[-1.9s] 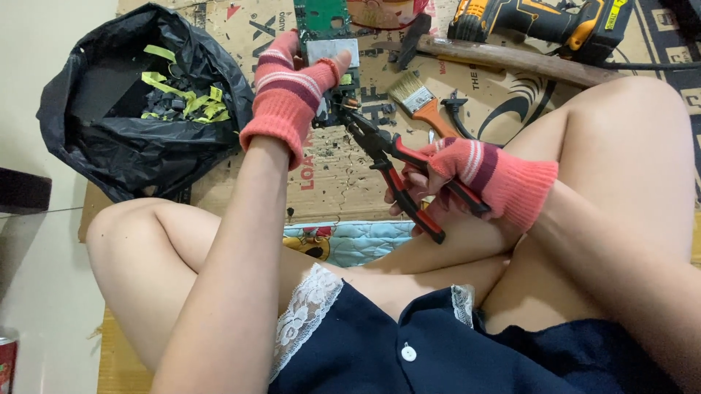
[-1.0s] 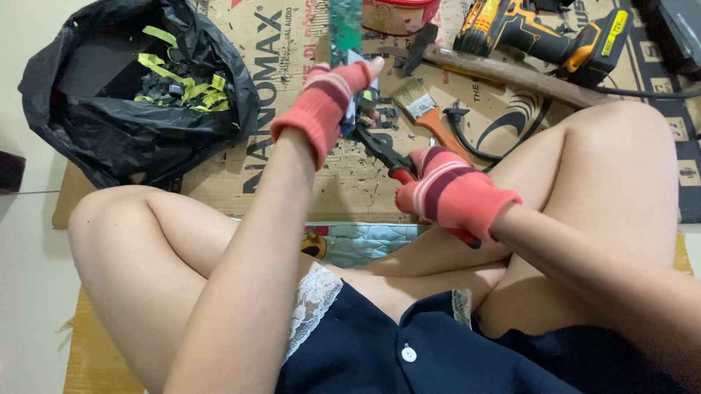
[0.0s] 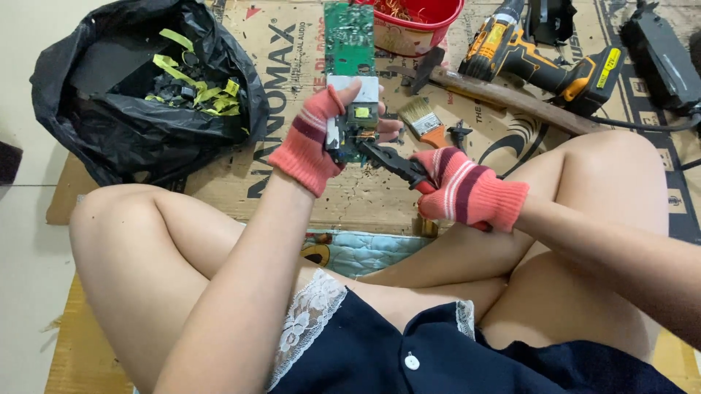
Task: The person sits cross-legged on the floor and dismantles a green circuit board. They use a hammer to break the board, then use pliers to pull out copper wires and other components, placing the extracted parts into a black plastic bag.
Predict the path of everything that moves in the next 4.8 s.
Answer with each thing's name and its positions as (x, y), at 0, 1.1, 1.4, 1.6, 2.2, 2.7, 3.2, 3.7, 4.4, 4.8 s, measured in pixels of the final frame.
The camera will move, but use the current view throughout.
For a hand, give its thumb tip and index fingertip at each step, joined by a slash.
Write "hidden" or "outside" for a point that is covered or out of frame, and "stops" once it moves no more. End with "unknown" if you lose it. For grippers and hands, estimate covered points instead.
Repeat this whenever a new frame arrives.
green circuit board: (352, 85) (372, 90) stops
red and black pliers: (405, 170) (448, 157) (460, 148) (459, 132) (457, 110) stops
small copper coil: (364, 144) (356, 193) (353, 151) (362, 150) (391, 146) (374, 145) (409, 141) (427, 134) (419, 147) (428, 136)
curly copper wire strand: hidden (371, 177) (343, 125) (327, 101) (272, 15) outside (382, 121) (312, 85) (231, 117) (276, 147)
left hand: (348, 81)/(377, 87) (406, 125)/(410, 135) (330, 61)/(328, 68) (274, 13)/(294, 29) (281, 11)/(302, 24) (266, 21)/(264, 4) (405, 104)/(398, 105) (413, 107)/(410, 118) (425, 104)/(425, 96) (373, 103)/(375, 106)
right hand: (430, 204)/(429, 192) (456, 176)/(421, 171) (459, 148)/(423, 146) (468, 130)/(461, 125) (396, 130)/(398, 164) (392, 145)/(367, 136) (423, 145)/(410, 149) (439, 133)/(429, 138) (430, 146)/(427, 147) (438, 135)/(429, 142)

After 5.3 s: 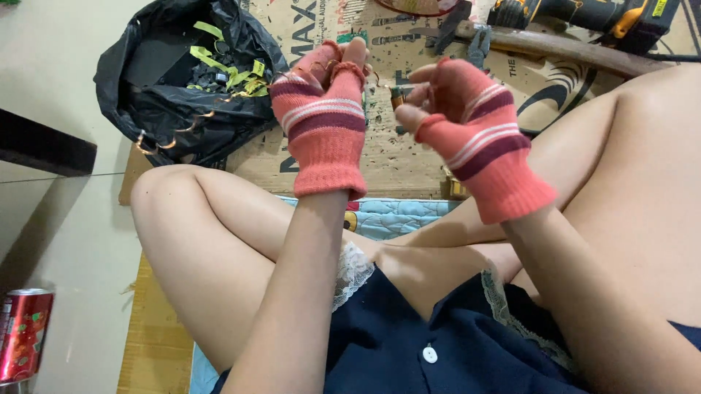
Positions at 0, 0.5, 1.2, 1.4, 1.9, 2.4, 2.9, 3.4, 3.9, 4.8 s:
small copper coil: (398, 98) (430, 83) (436, 89) (433, 103) (416, 116) (360, 131) (385, 137) (381, 132) stops
curly copper wire strand: (225, 104) (270, 125) (254, 132) (258, 140) (269, 227) (266, 216) (260, 178) (254, 137) (248, 155) (236, 187)
left hand: (359, 47)/(354, 44) (365, 82)/(367, 79) (347, 72)/(357, 85) (369, 72)/(369, 73) (404, 103)/(393, 100) (342, 121)/(349, 120) (378, 128)/(373, 131) (377, 128)/(373, 133) (375, 126)/(375, 126) (367, 120)/(367, 117)
right hand: (400, 111)/(404, 80) (458, 60)/(459, 78) (468, 68)/(467, 84) (457, 79)/(456, 93) (436, 87)/(436, 99) (431, 110)/(419, 103) (396, 139)/(391, 142) (385, 139)/(383, 140) (383, 136)/(382, 141) (429, 97)/(420, 96)

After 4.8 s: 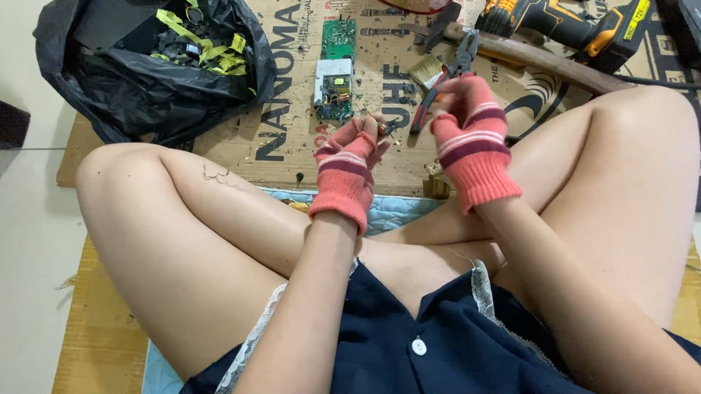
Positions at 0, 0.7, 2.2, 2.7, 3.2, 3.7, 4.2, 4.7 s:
small copper coil: (384, 129) (390, 126) (344, 111) (344, 118) (350, 126) (357, 125) (359, 112) (381, 87)
curly copper wire strand: (225, 175) (294, 136) hidden hidden hidden hidden hidden hidden
wooden-handled hammer: (526, 56) (526, 56) (527, 51) (549, 20) (570, 30) (592, 40) stops
yellow-handled knife: hidden hidden hidden (467, 43) (467, 43) (468, 44) (498, 77) (481, 85)
left hand: (374, 118)/(372, 116) (381, 114)/(380, 110) (339, 110)/(348, 113) (340, 115)/(349, 120) (351, 120)/(356, 125) (360, 119)/(362, 123) (351, 102)/(350, 105) (366, 85)/(358, 90)
right hand: (445, 102)/(435, 100) (400, 124)/(392, 141) (531, 85)/(544, 54) (549, 49)/(561, 29) (576, 55)/(599, 28) (497, 86)/(508, 58) (517, 86)/(520, 84) (447, 129)/(442, 114)

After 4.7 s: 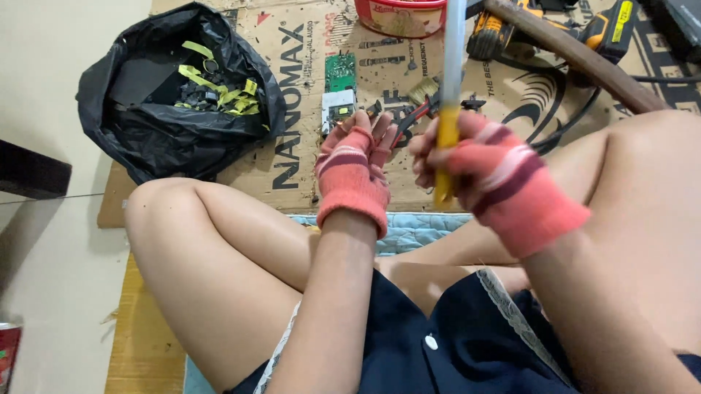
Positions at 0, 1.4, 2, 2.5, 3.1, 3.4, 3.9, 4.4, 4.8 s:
small copper coil: (370, 114) (394, 125) (398, 129) (401, 122) (401, 118) (392, 126) (393, 129) (394, 122) (394, 122)
curly copper wire strand: hidden hidden hidden hidden hidden hidden (248, 223) (298, 233) (285, 194)
yellow-handled knife: (449, 109) (403, 128) (408, 131) (412, 124) (409, 125) (402, 131) (402, 133) (406, 138) (407, 135)
left hand: (355, 114)/(350, 118) (385, 137)/(373, 128) (394, 130)/(384, 113) (398, 123)/(390, 115) (396, 118)/(389, 108) (379, 131)/(378, 121) (387, 136)/(381, 125) (393, 130)/(393, 116) (393, 120)/(387, 113)
right hand: (433, 148)/(429, 134) (404, 148)/(397, 124) (408, 154)/(427, 88) (408, 142)/(409, 116) (414, 149)/(406, 96) (409, 149)/(395, 107) (407, 148)/(402, 110) (408, 134)/(403, 103) (410, 151)/(400, 99)

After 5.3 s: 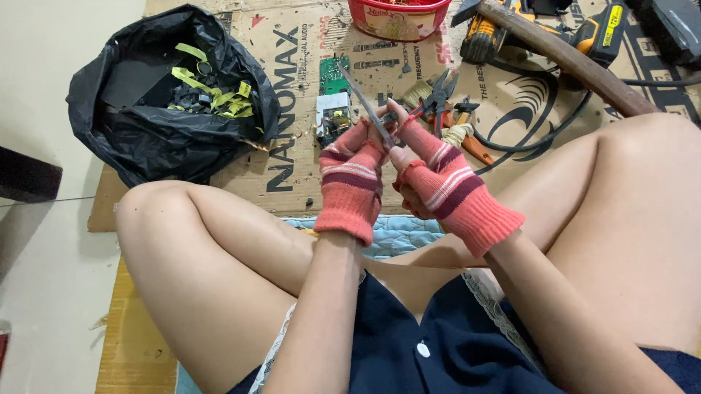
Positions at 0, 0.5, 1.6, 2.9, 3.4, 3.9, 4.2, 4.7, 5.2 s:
small copper coil: (384, 124) (384, 127) (393, 132) (371, 131) (371, 128) (370, 128) (370, 130) (362, 139) (361, 137)
curly copper wire strand: (254, 144) hidden hidden (235, 204) (237, 211) (195, 182) (220, 164) (229, 181) (238, 197)
yellow-handled knife: (388, 139) (387, 139) (395, 132) (375, 141) (397, 140) (371, 134) (370, 134) (371, 135) (401, 116)
left hand: (385, 119)/(380, 111) (384, 126)/(380, 116) (396, 123)/(382, 121) (357, 140)/(352, 126) (357, 141)/(355, 126) (361, 149)/(359, 131) (359, 153)/(358, 138) (351, 151)/(352, 142) (353, 139)/(347, 137)
right hand: (393, 156)/(387, 100) (396, 145)/(388, 113) (395, 144)/(397, 110) (383, 154)/(379, 120) (397, 134)/(378, 130) (384, 151)/(368, 139) (380, 148)/(371, 118) (382, 151)/(366, 125) (402, 116)/(401, 93)

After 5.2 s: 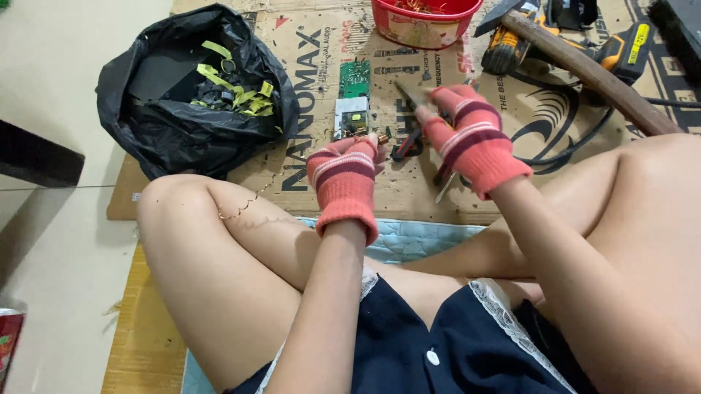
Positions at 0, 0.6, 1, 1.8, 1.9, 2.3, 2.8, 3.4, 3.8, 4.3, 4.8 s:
small copper coil: (381, 139) (405, 135) (413, 131) (402, 135) (391, 136) (388, 130) (391, 139) (419, 115) (422, 141) (393, 137) (394, 115)
curly copper wire strand: (261, 192) (276, 168) (289, 148) (297, 117) (317, 102) (316, 96) (318, 96) (321, 96) (296, 58) (286, 88) (294, 83)
left hand: (374, 140)/(367, 139) (395, 129)/(388, 128) (406, 118)/(400, 113) (375, 103)/(364, 95) (367, 99)/(354, 97) (337, 85)/(328, 87) (389, 88)/(383, 76) (341, 84)/(344, 80) (238, 16)/(244, 14) (335, 69)/(343, 65) (372, 92)/(390, 98)
right hand: (422, 120)/(421, 98) (416, 133)/(405, 145) (427, 133)/(412, 134) (415, 134)/(402, 147) (404, 139)/(398, 154) (406, 130)/(395, 138) (403, 140)/(399, 156) (429, 109)/(422, 116) (419, 137)/(414, 139) (410, 98)/(384, 146) (407, 113)/(394, 156)

